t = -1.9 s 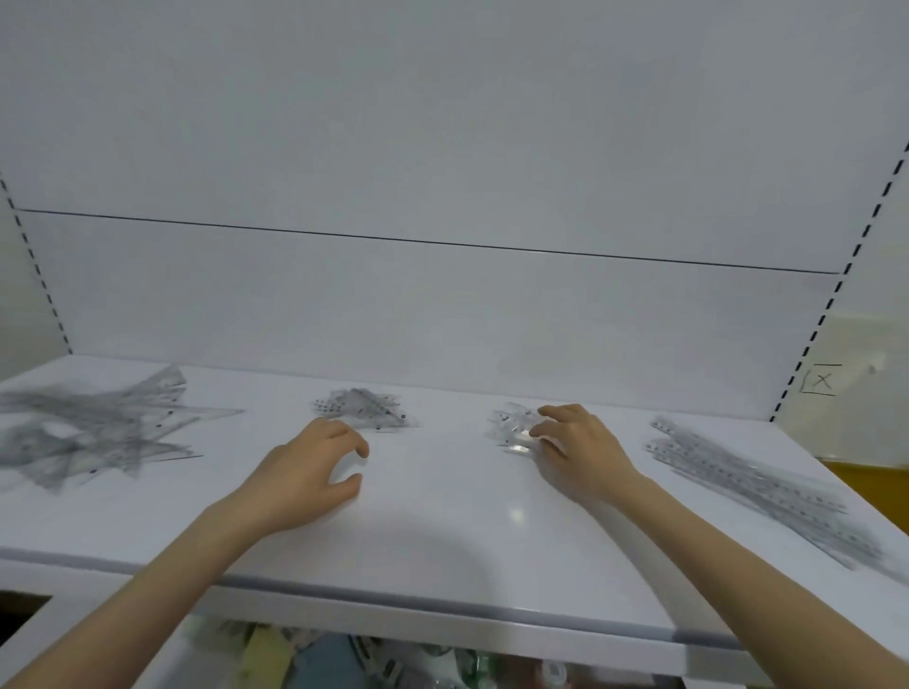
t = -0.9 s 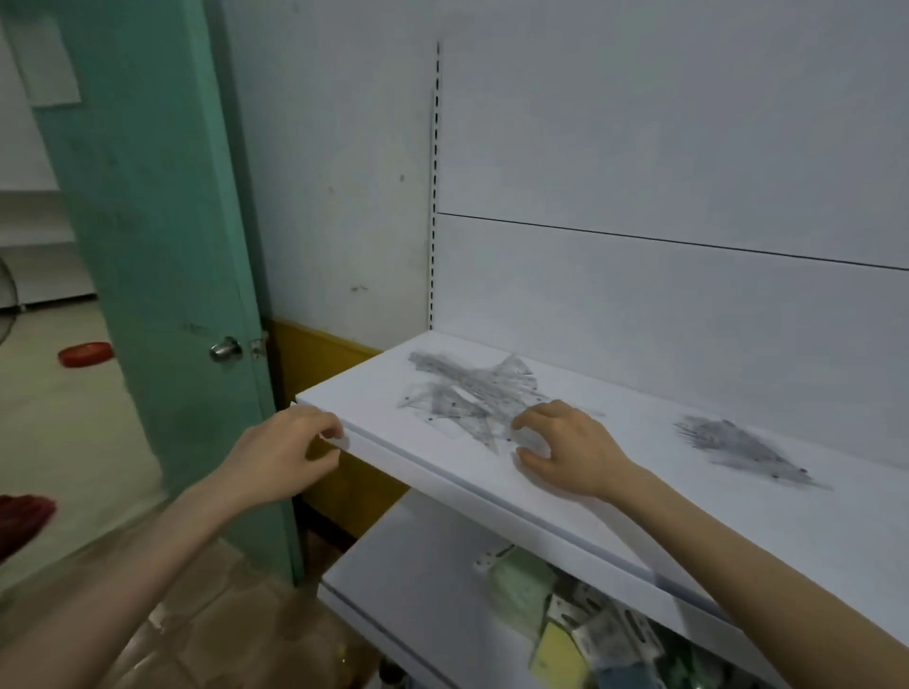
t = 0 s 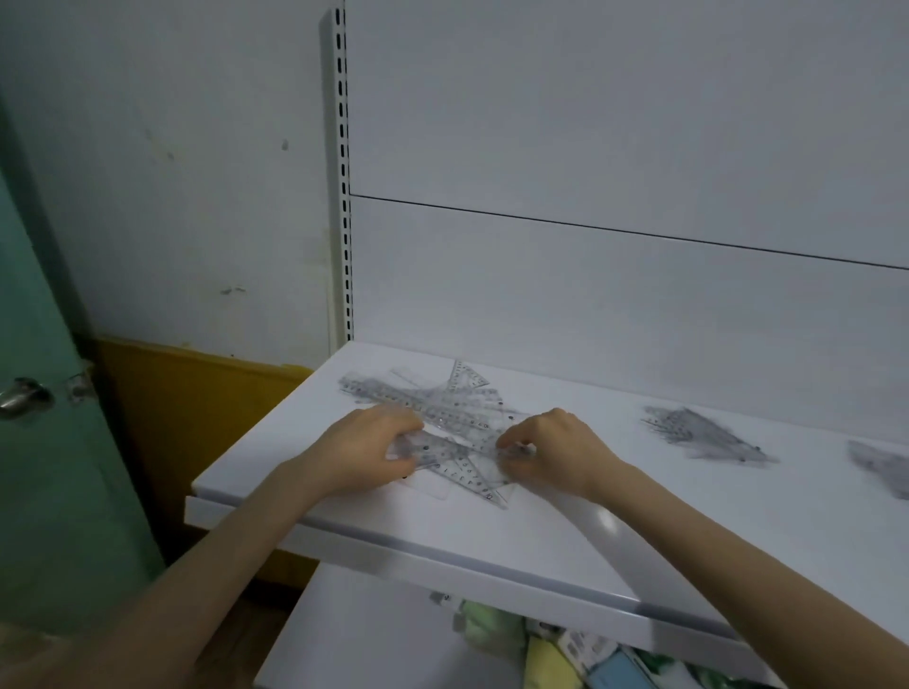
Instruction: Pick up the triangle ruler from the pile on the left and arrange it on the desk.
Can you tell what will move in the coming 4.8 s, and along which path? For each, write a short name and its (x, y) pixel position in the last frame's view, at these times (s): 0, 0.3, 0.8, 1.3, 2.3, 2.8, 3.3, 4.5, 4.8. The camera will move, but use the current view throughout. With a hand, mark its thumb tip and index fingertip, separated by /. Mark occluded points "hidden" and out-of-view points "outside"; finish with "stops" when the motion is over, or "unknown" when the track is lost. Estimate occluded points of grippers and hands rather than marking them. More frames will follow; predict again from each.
clear triangle ruler: (423, 449) (433, 448) (424, 424) (519, 428) (749, 441) (760, 449) hidden hidden hidden
clear long triangle ruler: (497, 452) (500, 444) (492, 438) (596, 476) outside outside outside hidden hidden
left hand: (421, 450)/(424, 426) (419, 447)/(416, 453) (401, 411)/(406, 414) (505, 390)/(523, 400) (753, 453)/(750, 424) (770, 449)/(767, 431) (827, 488)/(838, 482) (308, 438)/(314, 434) (323, 430)/(331, 428)
right hand: (513, 458)/(513, 470) (534, 432)/(544, 443) (529, 418)/(520, 424) (624, 465)/(620, 471) outside outside outside (429, 465)/(440, 439) (422, 463)/(424, 451)

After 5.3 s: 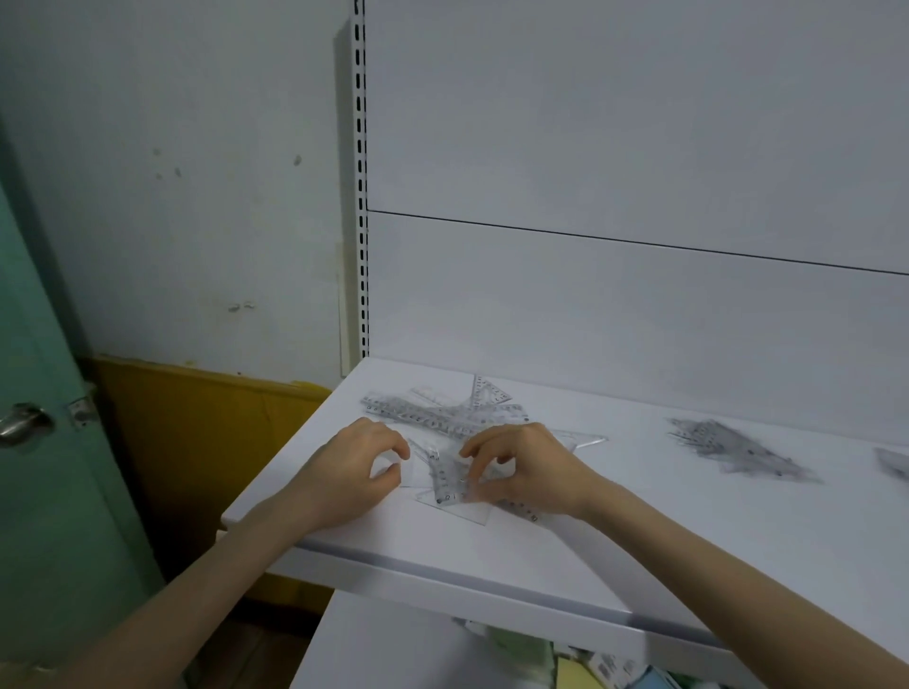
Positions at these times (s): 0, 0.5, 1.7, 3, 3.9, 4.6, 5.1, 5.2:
clear triangle ruler: (454, 475) (540, 468) (605, 448) (790, 466) (793, 457) hidden hidden hidden
clear triangle ruler: hidden (463, 480) (562, 442) (775, 464) (787, 456) hidden hidden hidden
clear triangle ruler: hidden hidden hidden hidden hidden (456, 478) (482, 455) (519, 453)
left hand: (402, 460)/(413, 453) (462, 481)/(463, 488) (542, 425)/(562, 417) (781, 466)/(784, 444) (607, 457)/(586, 432) (341, 455)/(351, 436) (397, 467)/(411, 447) (428, 476)/(440, 446)
right hand: (468, 490)/(469, 478) (560, 485)/(561, 471) (632, 493)/(631, 423) (798, 474)/(773, 456) (818, 463)/(770, 433) (479, 493)/(474, 459) (511, 441)/(516, 461) (542, 432)/(547, 449)

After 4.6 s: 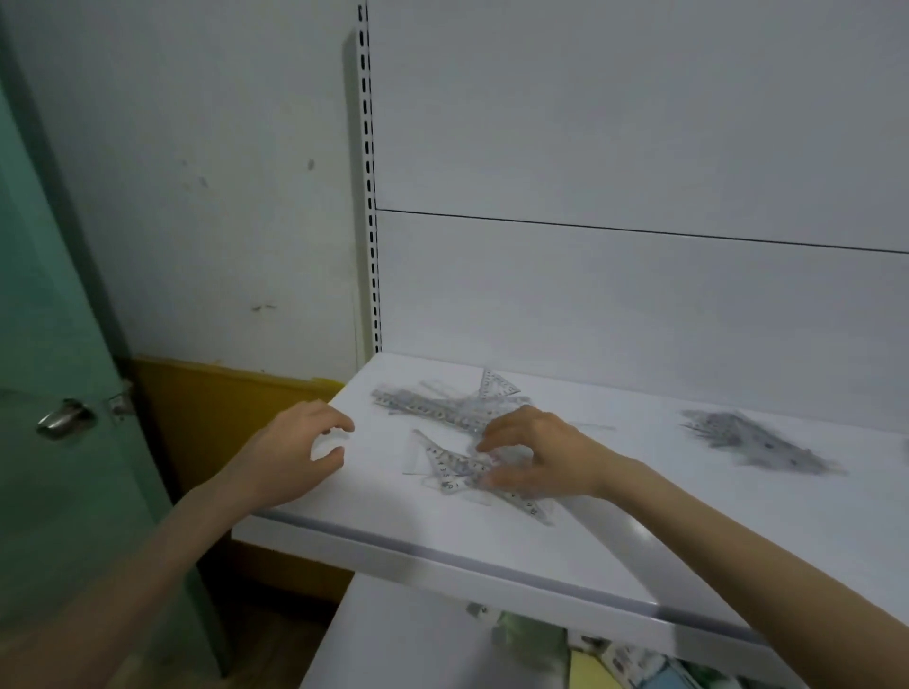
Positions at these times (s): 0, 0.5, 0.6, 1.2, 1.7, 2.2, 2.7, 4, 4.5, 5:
clear long triangle ruler: (497, 486) (497, 486) (487, 477) (530, 439) (589, 405) (656, 468) (694, 483) outside hidden hidden
clear triangle ruler: (457, 466) (482, 443) (519, 441) (587, 447) (681, 452) (777, 469) (748, 450) hidden (790, 472) (790, 472)
left hand: (348, 443)/(358, 425) (399, 454)/(416, 436) (430, 463)/(444, 436) (486, 436)/(478, 445) (580, 414)/(578, 421) (650, 478)/(657, 453) (741, 503)/(695, 466) outside/(882, 491) (651, 454)/(620, 428) (360, 444)/(372, 434)
right hand: (479, 480)/(476, 448) (511, 429)/(516, 449) (541, 420)/(546, 438) (624, 436)/(622, 449) (722, 458)/(703, 451) (837, 460)/(803, 446) (775, 454)/(774, 446) outside (811, 429)/(795, 391) (504, 436)/(508, 414)

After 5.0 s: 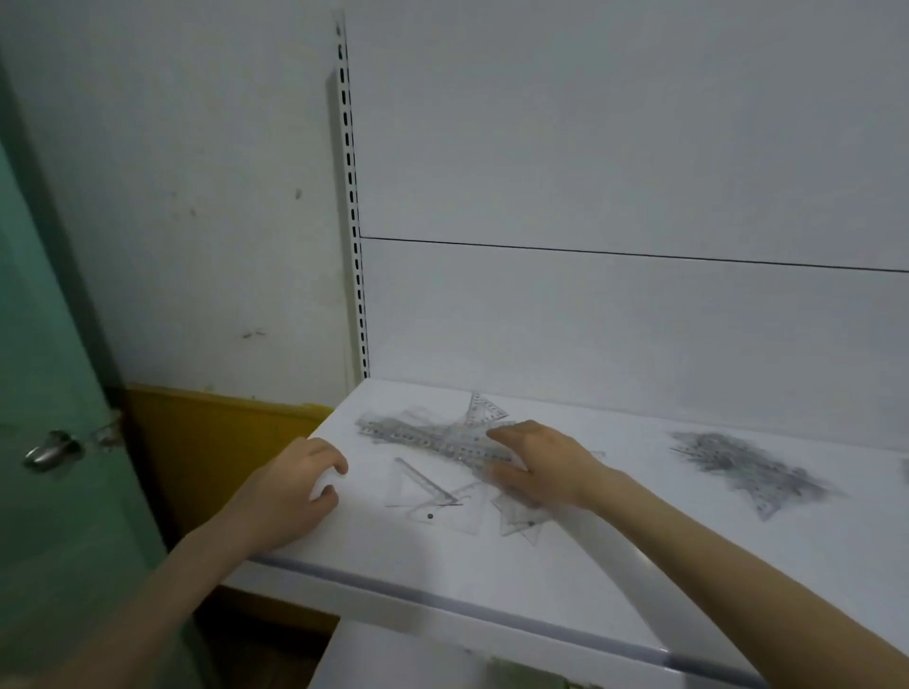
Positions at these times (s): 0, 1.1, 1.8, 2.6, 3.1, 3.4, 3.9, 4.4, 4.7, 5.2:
clear straight ruler: (440, 440) (563, 408) (583, 406) outside outside outside outside hidden hidden hidden
clear straight ruler: (426, 438) (456, 454) (487, 404) (844, 470) outside outside outside outside outside hidden
left hand: (340, 476)/(352, 464) (445, 447)/(453, 449) (462, 412)/(464, 407) (819, 476)/(824, 444) outside outside outside outside outside (717, 526)/(684, 486)
right hand: (488, 464)/(493, 440) (637, 442)/(612, 437) (614, 466)/(622, 440) outside outside outside outside outside outside outside/(856, 462)

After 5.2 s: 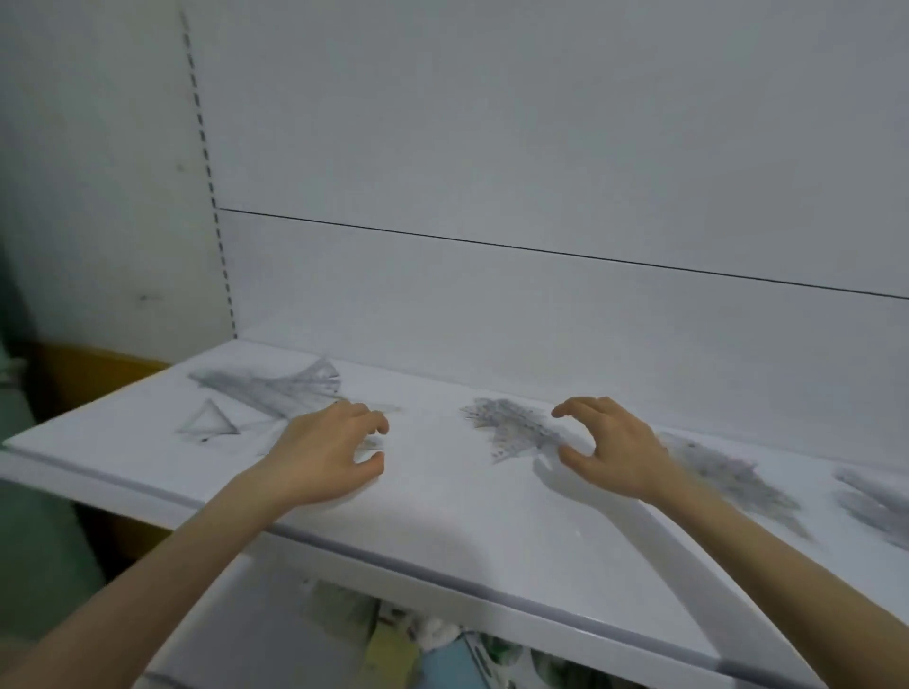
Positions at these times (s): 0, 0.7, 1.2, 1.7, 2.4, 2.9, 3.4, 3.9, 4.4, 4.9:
clear straight ruler: (256, 389) (198, 376) (222, 372) (357, 366) (374, 357) (541, 421) outside outside stops
clear straight ruler: hidden hidden (255, 400) (264, 395) (265, 357) (422, 398) (693, 471) (819, 536) outside outside
left hand: (391, 447)/(395, 421) (68, 421)/(81, 410) (176, 388)/(189, 385) (270, 403)/(299, 392) (284, 364)/(302, 359) (444, 398)/(464, 377) (706, 479)/(719, 457) (822, 537)/(829, 509) (885, 554)/(888, 534) (776, 510)/(783, 497)
right hand: (557, 444)/(552, 413) (266, 399)/(289, 400) (311, 382)/(299, 387) (435, 379)/(422, 386) (448, 382)/(435, 384) (615, 456)/(617, 468) outside outside outside outside

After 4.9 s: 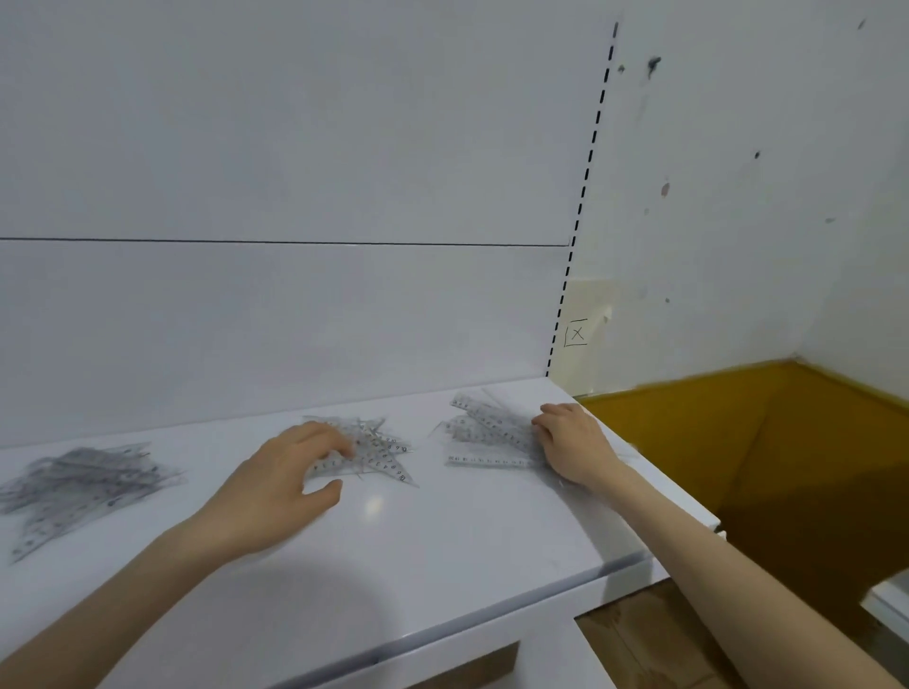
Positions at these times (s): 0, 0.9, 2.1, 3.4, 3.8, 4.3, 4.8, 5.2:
clear long triangle ruler: hidden hidden outside outside outside outside (223, 450) (350, 452)
clear triangle ruler: outside outside outside outside outside outside outside (142, 497)
left hand: (337, 484)/(357, 462) outside outside outside outside outside outside (127, 535)/(149, 475)
right hand: (544, 427)/(542, 438) (98, 483)/(79, 453) outside outside outside outside (248, 433)/(241, 420) (365, 422)/(361, 418)

